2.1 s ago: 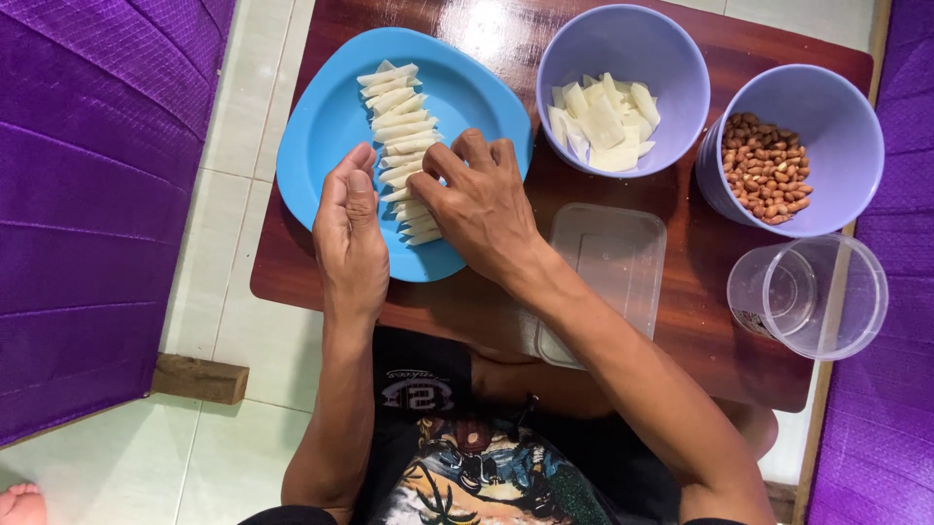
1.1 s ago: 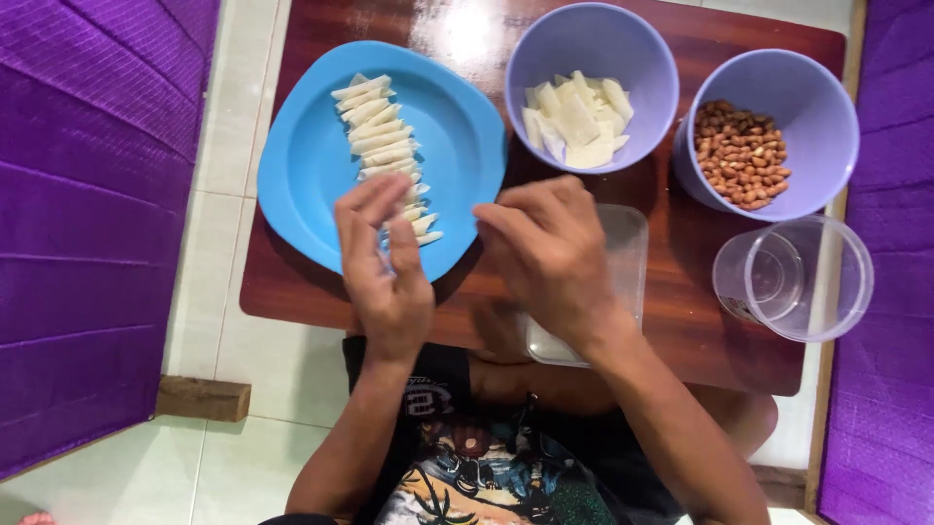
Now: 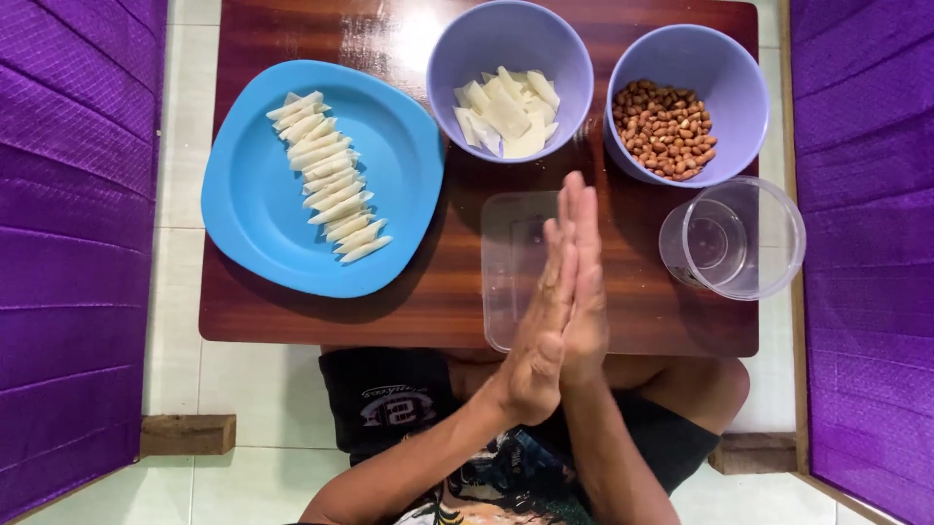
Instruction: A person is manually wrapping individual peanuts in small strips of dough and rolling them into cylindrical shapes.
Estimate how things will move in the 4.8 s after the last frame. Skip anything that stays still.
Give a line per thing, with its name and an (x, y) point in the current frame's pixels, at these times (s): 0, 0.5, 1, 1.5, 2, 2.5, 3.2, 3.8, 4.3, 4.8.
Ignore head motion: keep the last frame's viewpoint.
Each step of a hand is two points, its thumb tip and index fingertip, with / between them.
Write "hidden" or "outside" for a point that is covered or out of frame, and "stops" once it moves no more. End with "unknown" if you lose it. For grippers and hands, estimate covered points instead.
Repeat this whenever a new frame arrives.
small square dough wrapper: hidden hidden hidden hidden (522, 149) (538, 262) (541, 275) stops
purple bowl of dough wrappers: (509, 82) (509, 82) (509, 82) (503, 121) (508, 101) (504, 87) stops
left hand: (550, 335)/(572, 238) (521, 328)/(597, 259) (448, 187)/(465, 158) (500, 172)/(511, 152) (533, 143)/(530, 127) (536, 261)/(536, 198) (535, 275)/(540, 273) (536, 265)/(541, 269) (533, 267)/(517, 296) (535, 261)/(542, 270)
right hand: (592, 271)/(583, 199) (619, 232)/(628, 156) (531, 192)/(532, 147) (516, 218)/(515, 206) (523, 194)/(522, 175) (547, 264)/(542, 237) (547, 274)/(547, 267) (544, 262)/(544, 267) (554, 261)/(548, 287) (555, 258)/(546, 263)

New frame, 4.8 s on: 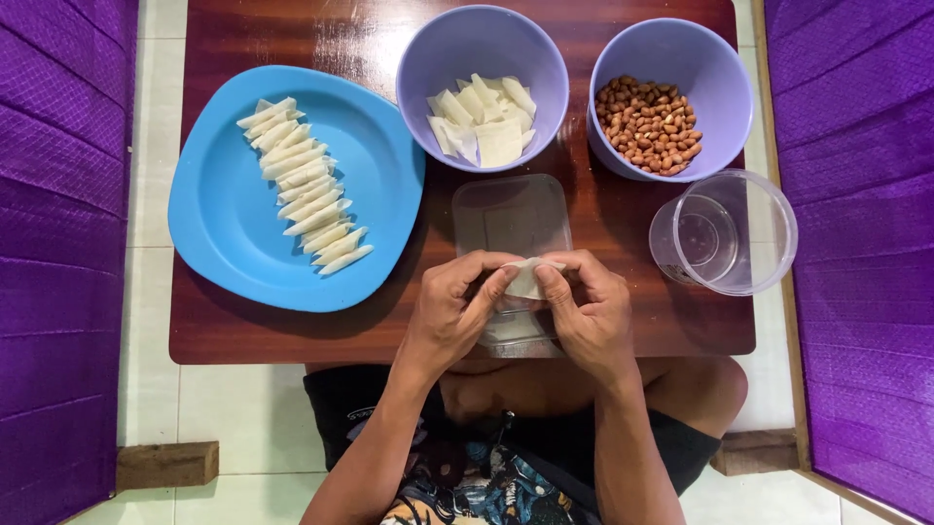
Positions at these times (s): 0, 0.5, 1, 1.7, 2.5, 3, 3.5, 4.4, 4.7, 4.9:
small square dough wrapper: (528, 277) (524, 275) (517, 266) (516, 273) (531, 282) (528, 265) (537, 263) (540, 254) (542, 258) (538, 270)
left hand: (517, 269)/(524, 277) (512, 273)/(522, 270) (511, 277)/(508, 236) (498, 260)/(507, 234) (507, 270)/(515, 255) (502, 264)/(515, 257) (500, 256)/(511, 258) (491, 245)/(507, 248) (492, 245)/(508, 248) (491, 248)/(505, 239)
right hand: (538, 265)/(529, 270) (530, 277)/(528, 268) (548, 298)/(518, 273) (539, 269)/(546, 238) (529, 276)/(531, 253) (532, 278)/(525, 274) (541, 271)/(526, 275) (533, 269)/(535, 248) (536, 273)/(557, 221) (532, 281)/(526, 246)

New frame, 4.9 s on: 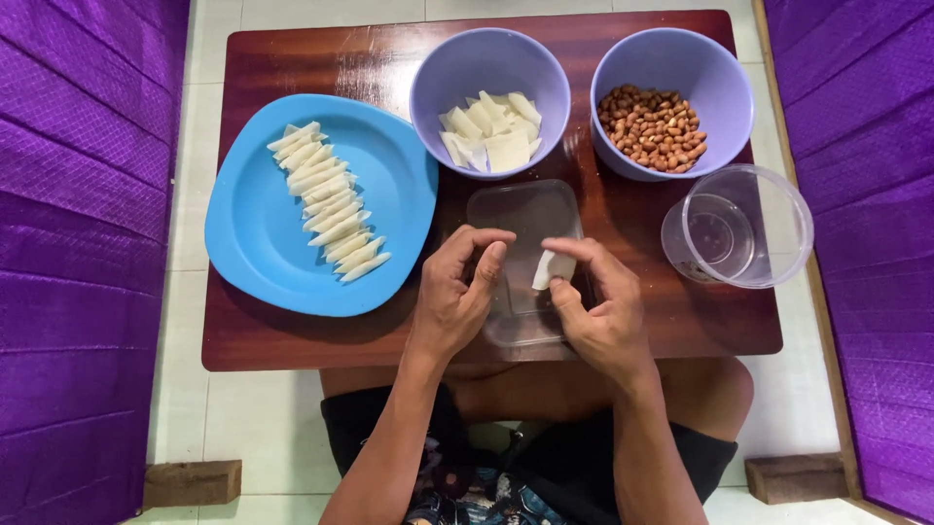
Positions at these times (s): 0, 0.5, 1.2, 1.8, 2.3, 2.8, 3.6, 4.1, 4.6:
small square dough wrapper: (552, 268) (524, 262) (529, 254) (534, 257) (525, 273) (558, 242) (537, 271) (534, 285) (534, 281)
left hand: (503, 245)/(517, 237) (529, 270)/(533, 233) (512, 256)/(523, 249) (510, 259)/(509, 214) (515, 258)/(531, 252) (500, 246)/(515, 237) (518, 294)/(518, 284) (517, 308)/(519, 303) (516, 304)/(519, 287)
right hand: (546, 280)/(538, 244) (530, 278)/(529, 249) (545, 260)/(540, 250) (539, 262)/(543, 230) (530, 268)/(531, 256) (563, 255)/(567, 246) (549, 278)/(547, 272) (549, 287)/(546, 284) (544, 288)/(545, 278)

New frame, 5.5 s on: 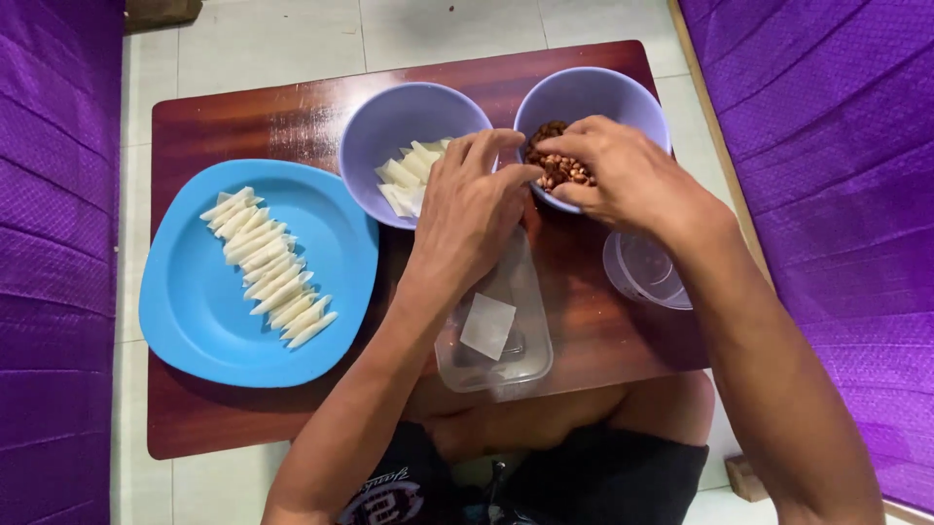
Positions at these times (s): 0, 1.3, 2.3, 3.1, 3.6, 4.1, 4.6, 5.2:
left hand: (520, 190)/(536, 179) (531, 196)/(534, 188) (510, 299)/(514, 281) (487, 348)/(482, 347) (488, 349)/(486, 348) (490, 346)/(487, 345) stops
right hand: (562, 194)/(546, 153) (588, 175)/(581, 168) (540, 335)/(530, 316) (499, 346)/(492, 345) (510, 344)/(498, 344) (512, 349)/(498, 340) stops

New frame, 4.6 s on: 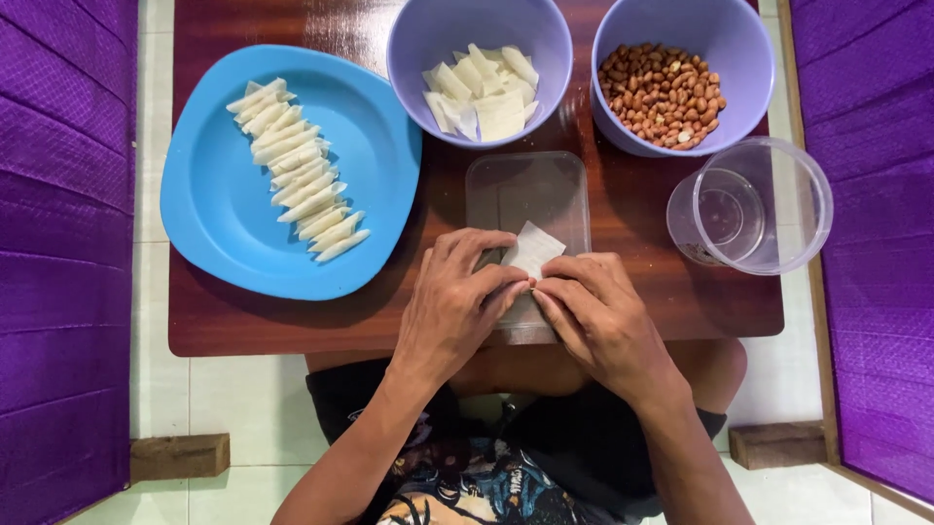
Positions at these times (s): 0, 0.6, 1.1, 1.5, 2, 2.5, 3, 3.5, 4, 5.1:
right hand: (541, 293)/(535, 285) (545, 290)/(541, 282) (534, 297)/(537, 279) (540, 295)/(538, 279) (542, 292)/(534, 285) (544, 292)/(534, 290) (537, 283)/(539, 278) (539, 283)/(540, 280) (540, 274)/(543, 270) (539, 274)/(545, 269)

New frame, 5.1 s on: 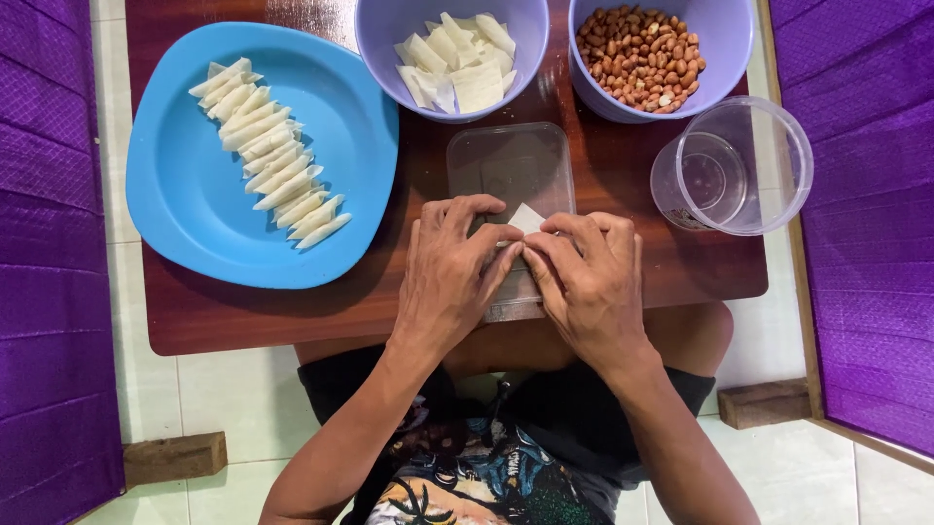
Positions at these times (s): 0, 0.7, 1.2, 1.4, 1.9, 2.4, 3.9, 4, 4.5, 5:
small square dough wrapper: (524, 225) (521, 221) (516, 227) (502, 232) (495, 241) (491, 238) (474, 264) (474, 267) (489, 254) (479, 246)
left hand: (518, 243)/(517, 241) (513, 240)/(514, 237) (513, 241)/(501, 196) (503, 251)/(493, 208) (495, 246)/(489, 237) (500, 244)/(491, 224) (505, 282)/(467, 241) (505, 287)/(472, 243) (494, 267)/(472, 231) (482, 260)/(472, 250)
right hand: (521, 247)/(528, 242) (522, 239)/(527, 235) (524, 230)/(524, 228) (513, 239)/(508, 233) (507, 243)/(493, 248) (521, 237)/(471, 239) (497, 265)/(453, 250) (493, 273)/(452, 263) (493, 256)/(467, 263) (485, 264)/(486, 253)

